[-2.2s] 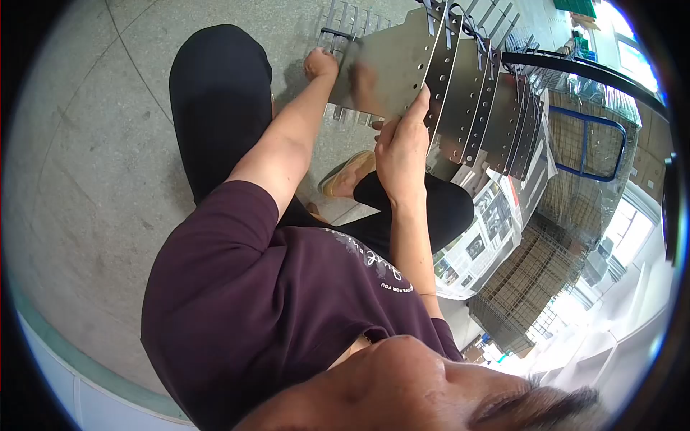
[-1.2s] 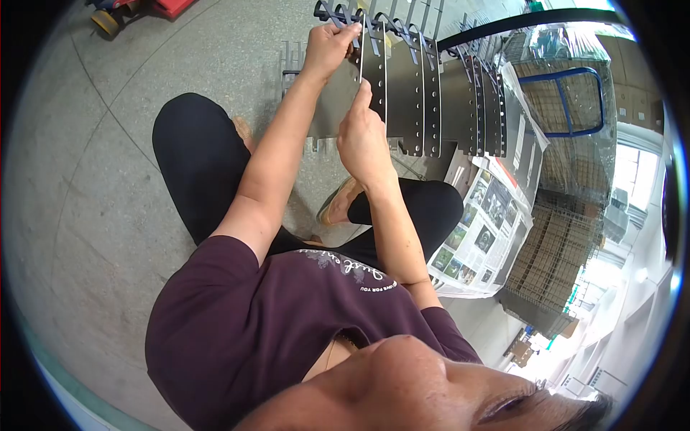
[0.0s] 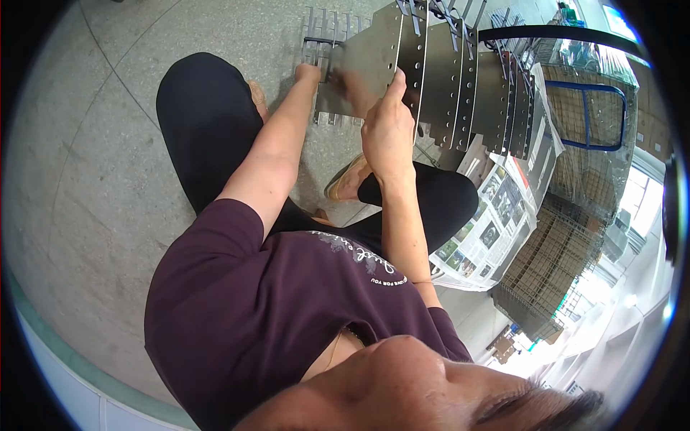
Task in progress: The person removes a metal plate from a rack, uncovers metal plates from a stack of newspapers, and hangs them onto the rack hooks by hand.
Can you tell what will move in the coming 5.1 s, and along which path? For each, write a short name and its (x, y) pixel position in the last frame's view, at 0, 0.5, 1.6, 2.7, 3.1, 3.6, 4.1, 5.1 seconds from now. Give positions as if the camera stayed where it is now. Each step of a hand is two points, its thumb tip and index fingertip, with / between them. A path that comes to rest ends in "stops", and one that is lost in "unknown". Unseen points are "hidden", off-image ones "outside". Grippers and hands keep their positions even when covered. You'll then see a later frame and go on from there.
perforated metal plate: (364, 67) (364, 68) (373, 64) (375, 69) (379, 66) (379, 65) (381, 65) (376, 62)
left hand: (315, 68)/(314, 69) (310, 70)/(310, 70) (314, 73)/(314, 64) (408, 11)/(389, 22) (399, 12)/(386, 22) (391, 17)/(381, 30) (389, 18)/(380, 32) (388, 18)/(376, 32)

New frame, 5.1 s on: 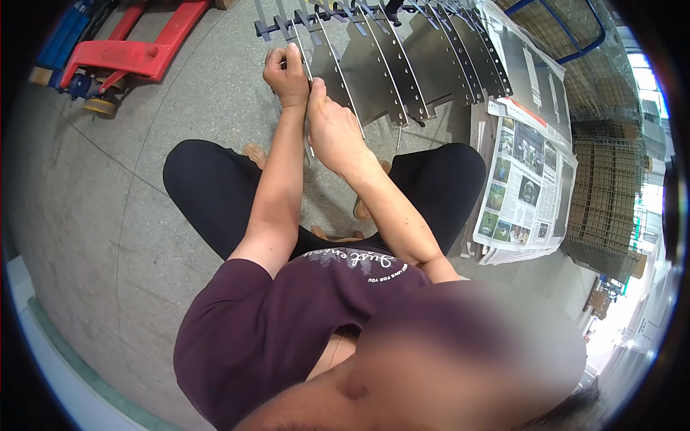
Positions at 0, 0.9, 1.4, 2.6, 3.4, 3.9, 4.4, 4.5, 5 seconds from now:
dark metal rack with hooks: (390, 11) (390, 11) (390, 11) (390, 11) (390, 11) (390, 11) (390, 11) (443, 60) (394, 6)
perforated metal plate: (306, 86) (303, 77) (299, 95) (299, 95) (299, 95) (299, 95) (299, 95) (323, 92) (258, 66)
left hand: (292, 48)/(293, 63) (286, 47)/(290, 58) (288, 116)/(287, 121) (293, 134)/(292, 139) (293, 135)/(290, 140) (260, 117)/(258, 123) outside outside unknown
right hand: (318, 123)/(324, 84) (324, 122)/(329, 83) (329, 234)/(330, 230) (310, 159)/(320, 148) (316, 145)/(316, 145) (326, 193)/(325, 187) (350, 217)/(346, 214) (353, 217)/(349, 212) (360, 214)/(355, 205)

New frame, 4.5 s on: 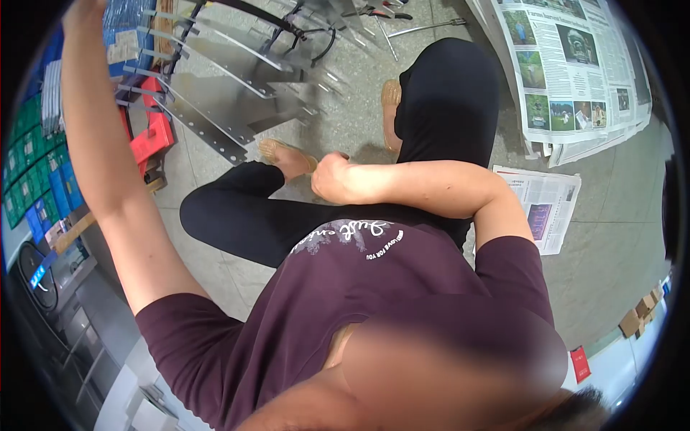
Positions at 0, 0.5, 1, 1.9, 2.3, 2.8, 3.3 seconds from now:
dark metal rack with hooks: (221, 16) outside (177, 6) outside outside outside outside
perforated metal plate: (216, 116) (183, 125) hidden hidden hidden hidden hidden

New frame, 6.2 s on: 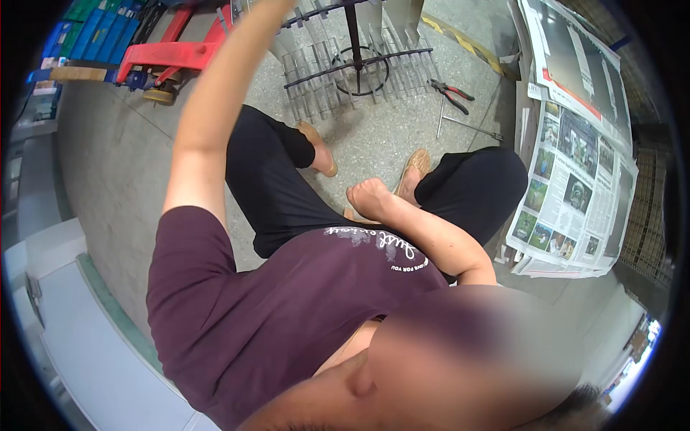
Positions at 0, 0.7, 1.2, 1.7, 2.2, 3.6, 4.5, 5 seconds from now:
perforated metal plate: (577, 54) (577, 54) (577, 54) (574, 46) (574, 58) (581, 87) (486, 69) (477, 53)

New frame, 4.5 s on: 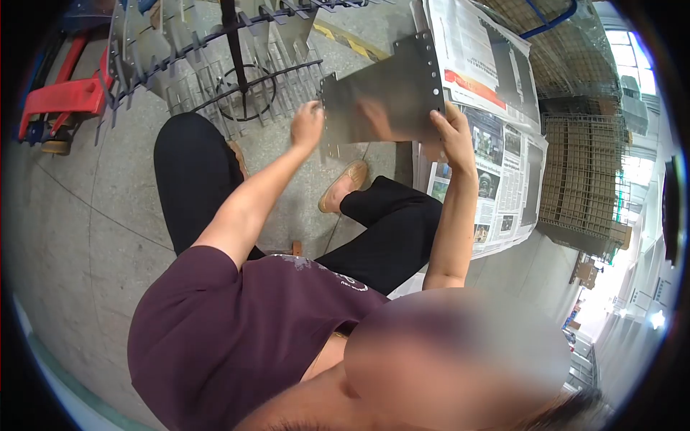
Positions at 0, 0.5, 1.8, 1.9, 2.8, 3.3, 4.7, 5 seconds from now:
perforated metal plate: (383, 99) (372, 70) (361, 70) (361, 69) (362, 69) (362, 69) (381, 58) (386, 63)
left hand: (327, 116)/(321, 106) (322, 95)/(319, 97) (321, 95)/(323, 96) (321, 95)/(323, 96) (320, 96)/(323, 96) (319, 96)/(322, 97) (378, 4)/(371, 24) (375, 10)/(369, 28)
right hand: (433, 112)/(426, 102) (411, 92)/(408, 78) (399, 91)/(397, 78) (399, 91)/(397, 78) (399, 89)/(397, 77) (398, 89)/(395, 76) (390, 82)/(389, 70) (390, 81)/(388, 71)

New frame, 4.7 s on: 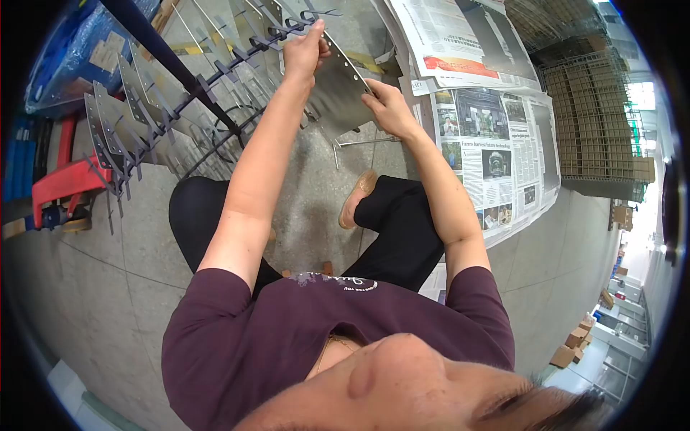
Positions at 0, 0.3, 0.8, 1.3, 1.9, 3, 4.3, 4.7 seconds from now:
left hand: (323, 22)/(324, 44) (323, 29)/(325, 48) (324, 39)/(326, 56) (325, 43)/(325, 62) (326, 44)/(326, 63) (326, 44)/(327, 63) (323, 42)/(324, 61) (305, 74)/(306, 86)

